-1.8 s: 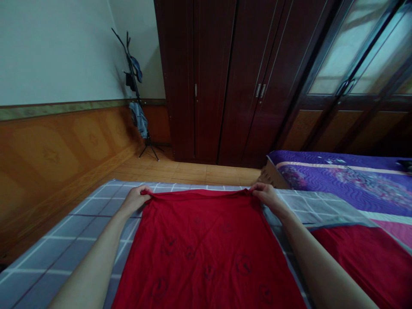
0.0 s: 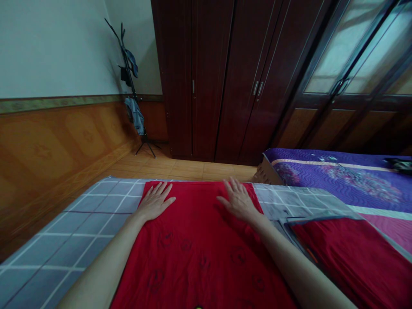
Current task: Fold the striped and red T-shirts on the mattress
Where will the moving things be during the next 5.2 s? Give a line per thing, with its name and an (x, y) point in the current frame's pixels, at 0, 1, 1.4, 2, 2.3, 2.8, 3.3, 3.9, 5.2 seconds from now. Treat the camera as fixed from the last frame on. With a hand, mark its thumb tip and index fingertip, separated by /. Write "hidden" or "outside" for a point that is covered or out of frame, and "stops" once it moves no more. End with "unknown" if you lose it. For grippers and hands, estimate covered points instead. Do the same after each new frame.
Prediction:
left hand: (174, 199)/(171, 185) (191, 203)/(187, 187) (185, 197)/(178, 186) (117, 250)/(120, 235) outside outside outside outside (176, 221)/(165, 205)
right hand: (220, 199)/(225, 183) (225, 194)/(234, 183) stops

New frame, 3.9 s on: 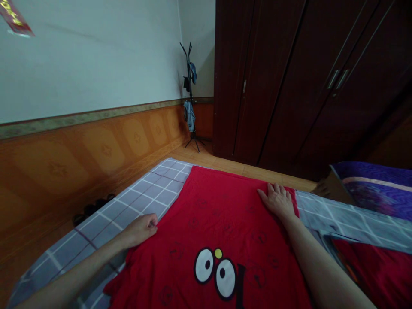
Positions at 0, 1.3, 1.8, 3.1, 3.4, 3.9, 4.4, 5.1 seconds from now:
red T-shirt with cartoon eyes print: (226, 229) (225, 232) (225, 232) (225, 232) (225, 232) (221, 233) stops
left hand: (154, 228)/(154, 229) (211, 197)/(205, 184) (207, 196)/(200, 183) unknown
right hand: (260, 191)/(269, 185) (261, 190)/(269, 185) (259, 193)/(273, 184) (263, 247)/(274, 228) outside/(304, 292) outside outside outside

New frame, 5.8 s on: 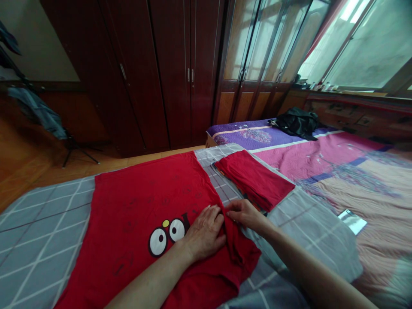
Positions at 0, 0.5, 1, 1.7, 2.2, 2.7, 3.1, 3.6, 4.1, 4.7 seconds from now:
left hand: (225, 236)/(225, 217) (229, 239)/(227, 217) (232, 241)/(232, 218) (239, 262)/(234, 217) (228, 234)/(232, 211) (220, 216)/(224, 204) (234, 219)/(227, 204) (225, 203)/(226, 196) (221, 201)/(224, 194) (217, 201)/(219, 195)
right hand: (228, 214)/(224, 215) (234, 199)/(233, 195) (226, 196)/(229, 196) (254, 230)/(252, 233) (235, 235)/(226, 226) (237, 252)/(227, 243) (243, 254)/(237, 259) (247, 257)/(237, 257) (244, 259)/(236, 264) (234, 259)/(228, 263)

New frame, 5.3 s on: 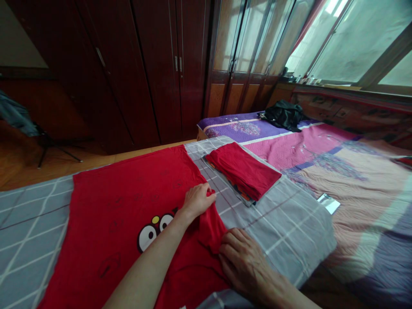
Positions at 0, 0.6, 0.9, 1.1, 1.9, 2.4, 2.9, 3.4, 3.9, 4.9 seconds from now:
red T-shirt with cartoon eyes print: (148, 206) (148, 207) (148, 206) (149, 206) (150, 207) (150, 209) (151, 207) (151, 207) (156, 203) (155, 204)
left hand: (210, 194)/(210, 193) (207, 204)/(209, 191) (210, 207)/(213, 191) (207, 217)/(213, 190) (204, 200)/(205, 196) (201, 228)/(194, 227) (221, 266)/(215, 251) (208, 290)/(209, 267) outside outside
right hand: (222, 254)/(219, 261) (221, 251)/(212, 251) (221, 259)/(207, 245) (222, 262)/(207, 243) (224, 283)/(211, 275) (214, 211)/(204, 208) (201, 222)/(191, 205) (199, 245)/(184, 224) outside outside

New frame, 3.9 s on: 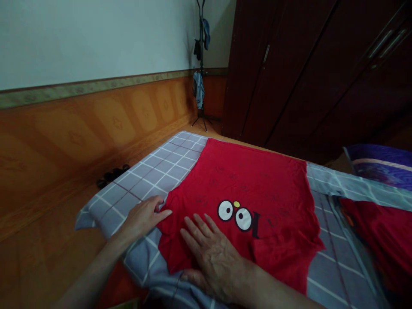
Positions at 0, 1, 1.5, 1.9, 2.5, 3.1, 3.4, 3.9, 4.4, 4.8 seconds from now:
left hand: (169, 210)/(164, 207) (159, 200)/(158, 202) (173, 190)/(171, 192) (168, 192)/(174, 184) (176, 194)/(173, 196) (174, 187)/(177, 180) (172, 192)/(169, 187) (163, 197)/(157, 200) (186, 203)/(191, 196) (182, 191)/(189, 185)
right hand: (182, 282)/(181, 233) (176, 281)/(174, 239) (177, 281)/(174, 240) unknown

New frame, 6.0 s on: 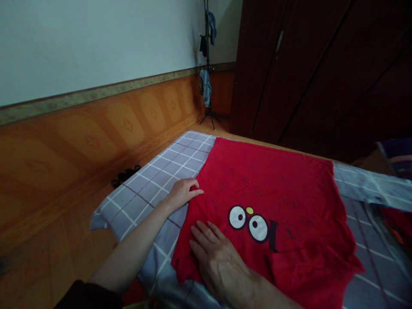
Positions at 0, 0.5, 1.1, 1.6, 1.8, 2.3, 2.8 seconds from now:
red T-shirt with cartoon eyes print: (255, 199) (257, 203) (257, 203) (256, 209) (256, 208) (253, 203) (253, 203)
left hand: (203, 191)/(199, 191) (212, 202)/(215, 183) (218, 226)/(224, 210) (192, 276)/(202, 289) (192, 272)/(197, 289) (213, 265)/(221, 274) (248, 232)/(253, 198)
right hand: (198, 261)/(189, 240) (186, 285)/(185, 248) (221, 216)/(217, 201) (219, 223)/(217, 206) (219, 223)/(217, 206) (219, 224)/(218, 207) (227, 231)/(216, 213)

